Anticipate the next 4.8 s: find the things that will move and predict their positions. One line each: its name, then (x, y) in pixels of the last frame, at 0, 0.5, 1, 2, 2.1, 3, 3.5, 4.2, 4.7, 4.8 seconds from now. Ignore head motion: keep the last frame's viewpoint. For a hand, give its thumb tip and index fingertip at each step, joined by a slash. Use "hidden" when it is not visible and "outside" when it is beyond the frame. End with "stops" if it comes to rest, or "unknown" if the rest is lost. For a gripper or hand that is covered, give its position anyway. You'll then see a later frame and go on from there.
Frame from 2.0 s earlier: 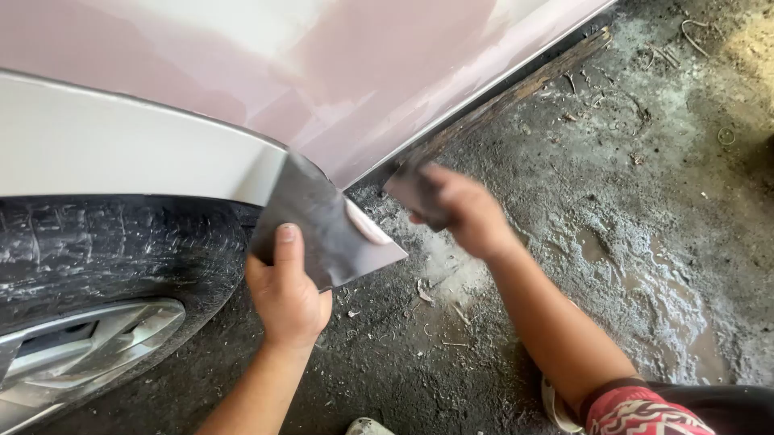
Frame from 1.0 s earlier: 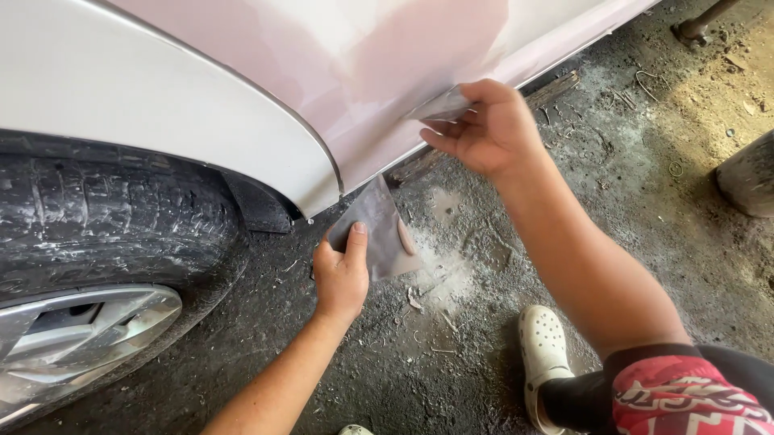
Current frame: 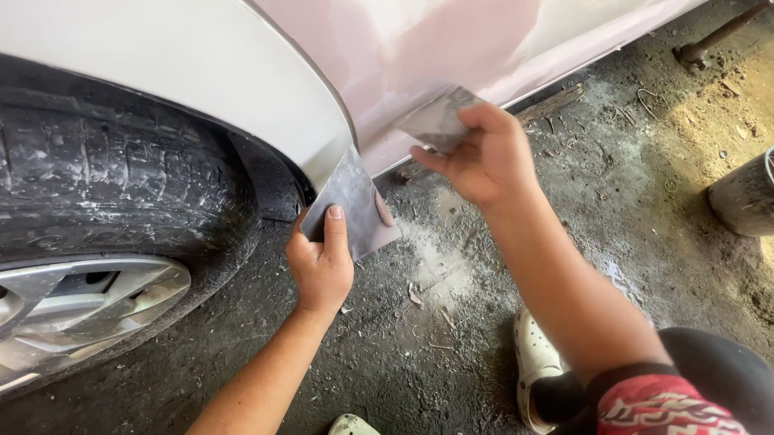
metal putty spreader blade: (351, 208) (349, 209) (344, 206) (345, 208) (349, 196) (522, 137) (474, 178) (450, 200) (438, 213) (438, 216)
filler-smeared metal putty spreader: (441, 121) (412, 150) (428, 134) (465, 120) (442, 123) (514, 164) (524, 182) (551, 95) stops
left hand: (335, 209)/(340, 211) (331, 211)/(340, 213) (329, 211)/(335, 210) (330, 224)/(335, 213) (325, 212)/(336, 197) (516, 154)/(513, 142) (461, 168)/(457, 162) (441, 189)/(440, 196) (431, 201)/(427, 210) (432, 204)/(429, 212)
right hand: (466, 111)/(447, 102) (429, 138)/(415, 130) (444, 135)/(433, 118) (496, 162)/(480, 72) (508, 179)/(479, 133) (518, 215)/(508, 190) (537, 209)/(520, 191) (543, 105)/(570, 86) (541, 97)/(565, 78) (542, 96)/(566, 77)

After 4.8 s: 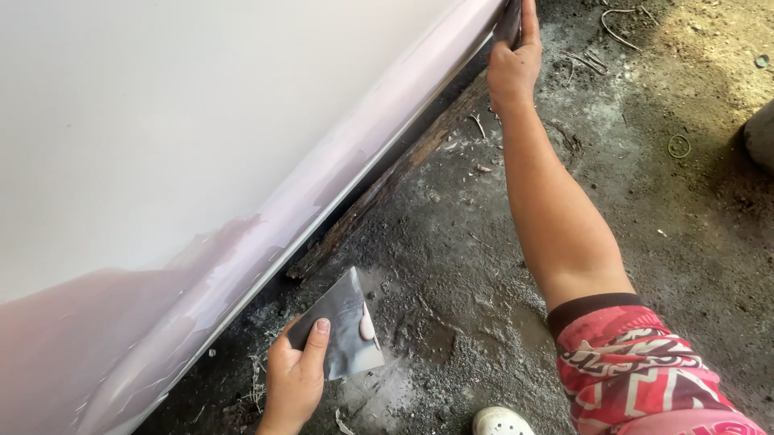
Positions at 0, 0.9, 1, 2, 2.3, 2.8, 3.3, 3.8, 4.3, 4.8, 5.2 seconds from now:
metal putty spreader blade: (342, 329) (333, 351) (333, 352) (329, 364) (326, 370) (320, 378) (322, 377) (314, 382) (298, 385) (288, 379) (281, 377)
filler-smeared metal putty spreader: (509, 22) (500, 30) (497, 33) (480, 56) (478, 67) (472, 82) (451, 94) (428, 112) (397, 140) (366, 175) (340, 200)
left hand: (325, 322)/(334, 321) (313, 345)/(321, 340) (314, 345)/(322, 339) (310, 357)/(321, 352) (305, 364)/(319, 358) (298, 372)/(314, 364) (298, 375)/(314, 365) (286, 381)/(306, 375) (271, 385)/(290, 372) (262, 380)/(275, 363) (257, 377)/(267, 360)
right hand: (499, 37)/outside (491, 41)/(501, 8) (489, 43)/(503, 7) (467, 79)/(494, 28) (464, 94)/(492, 38) (456, 111)/(485, 53) (437, 121)/(461, 62) (413, 134)/(439, 80) (385, 156)/(409, 108) (359, 192)/(374, 144) (337, 215)/(349, 170)

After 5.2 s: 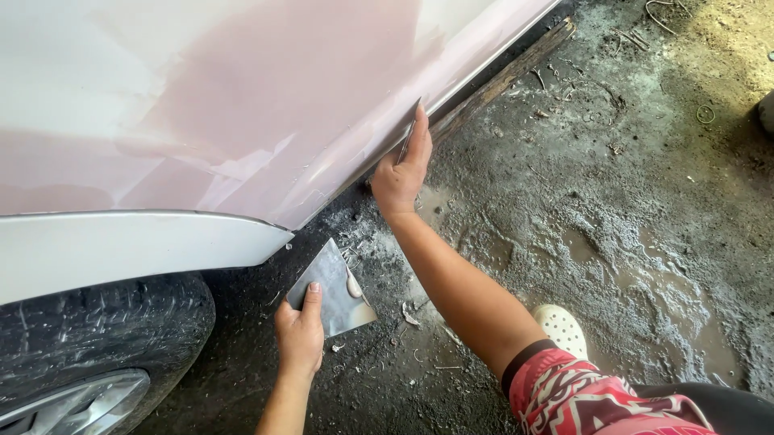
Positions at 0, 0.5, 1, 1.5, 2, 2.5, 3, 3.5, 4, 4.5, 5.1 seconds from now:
metal putty spreader blade: (331, 291) (324, 295) (320, 298) (314, 306) (340, 302) (326, 285) (334, 294) (321, 297) (315, 300) (296, 307) (318, 293)
filler-smeared metal putty spreader: (408, 134) (381, 156) (356, 180) (328, 209) (302, 243) (350, 292) (404, 194) (386, 139) (341, 181) (297, 233) (338, 295)
left hand: (313, 286)/(318, 278) (307, 289)/(316, 288) (304, 293)/(310, 289) (299, 293)/(306, 284) (301, 298)/(305, 289) (309, 286)/(318, 272) (308, 293)/(315, 281) (294, 298)/(299, 287) (288, 302)/(291, 289) (284, 304)/(289, 289) (301, 295)/(310, 280)
right hand: (400, 150)/(422, 106) (374, 173)/(394, 128) (350, 195)/(367, 150) (322, 228)/(338, 175) (303, 266)/(303, 212) (372, 331)/(344, 306) (405, 199)/(398, 169) (386, 167)/(386, 112) (342, 204)/(343, 154) (298, 254)/(295, 202) (359, 321)/(332, 300)

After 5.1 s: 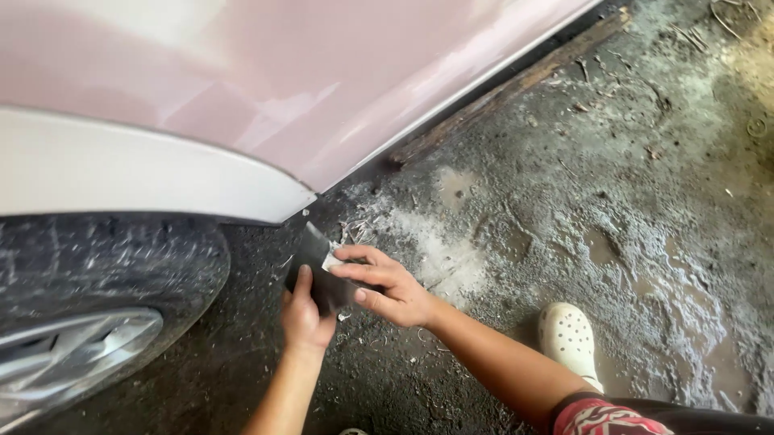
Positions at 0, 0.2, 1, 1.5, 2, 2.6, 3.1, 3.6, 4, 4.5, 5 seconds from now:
metal putty spreader blade: (319, 268) (335, 273) (355, 216) (385, 189) (334, 198) (405, 230) (357, 264) (355, 284) (345, 289) (349, 289) (352, 287)
filler-smeared metal putty spreader: (342, 271) (376, 271) (414, 234) (489, 174) (397, 234) (571, 187) (563, 113) (577, 42) (584, 31) (556, 54) (587, 26)
left hand: (303, 268)/(313, 255) (309, 269)/(315, 256) (344, 223)/(352, 210) (361, 198)/(370, 192) (319, 218)/(325, 212) (393, 239)/(396, 227) (343, 255)/(337, 253) (341, 290)/(334, 287) (335, 278)/(327, 277) (339, 279)/(330, 279) (341, 278)/(333, 278)
right hand: (358, 299)/(335, 274) (389, 285)/(368, 263) (430, 286)/(403, 264) (484, 215)/(476, 174) (409, 255)/(389, 223) (582, 185)/(548, 169) (573, 122)/(567, 93) (573, 60)/(592, 25) (574, 50)/(597, 15) (552, 71)/(567, 30) (577, 46)/(600, 3)

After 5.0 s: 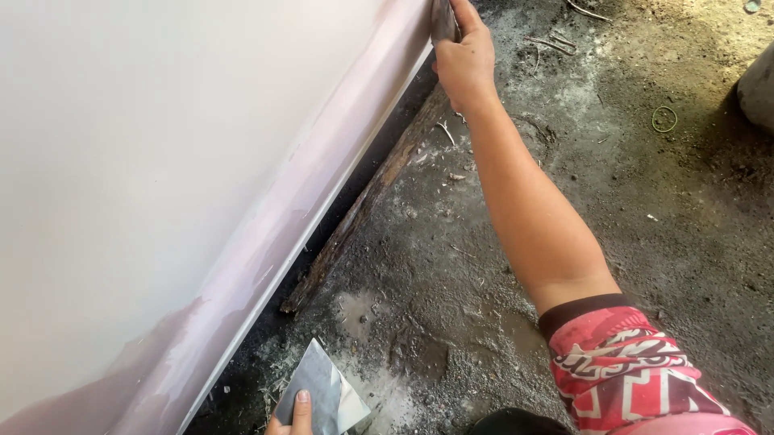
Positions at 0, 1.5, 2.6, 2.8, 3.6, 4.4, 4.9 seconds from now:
metal putty spreader blade: (321, 391) (320, 362) (275, 350) (303, 373) (291, 406) (285, 410) (284, 412)
filler-smeared metal putty spreader: (443, 21) (373, 149) (401, 290) (412, 188) (388, 124) (319, 231) (416, 97)
left hand: (302, 392)/(301, 386) (302, 366)/(313, 358) (243, 375)/(258, 355) (277, 379)/(291, 370) (267, 407)/(277, 393) (261, 412)/(273, 400) (261, 412)/(268, 399)
right hand: (444, 51)/outside (388, 173)/(369, 120) (415, 290)/(373, 288) (419, 213)/(398, 168) (392, 147)/(387, 99) (320, 238)/(315, 197) (417, 124)/(417, 70)

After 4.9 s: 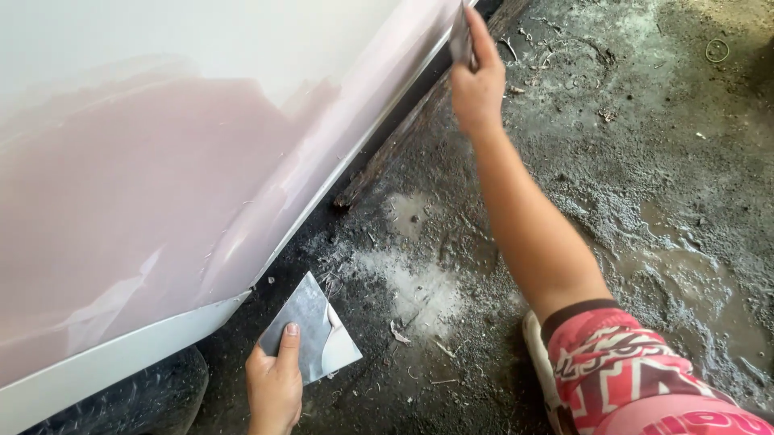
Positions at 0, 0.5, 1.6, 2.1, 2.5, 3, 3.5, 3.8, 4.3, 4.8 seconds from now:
metal putty spreader blade: (311, 332) (303, 342) (306, 341) (302, 344) (294, 342) (244, 332) (225, 341) (278, 346) (267, 354) (266, 354)
filler-smeared metal putty spreader: (462, 36) (478, 17) (400, 101) (356, 145) (324, 184) (324, 311) (310, 305) (370, 157) (359, 136) (289, 223)
left hand: (290, 329)/(295, 321) (283, 338)/(293, 331) (285, 337)/(295, 330) (280, 342)/(291, 334) (274, 344)/(287, 339) (212, 351)/(221, 329) (226, 364)/(219, 345) (267, 357)/(263, 339) (261, 367)/(258, 348) (261, 369)/(262, 352)
right hand: (459, 65)/(467, 8) (474, 34)/(472, 1) (393, 118)/(401, 66) (351, 162)/(359, 113) (317, 198)/(324, 146) (357, 322)/(303, 308) (339, 316)/(297, 311) (373, 177)/(368, 133) (357, 155)/(358, 107) (289, 230)/(286, 189)

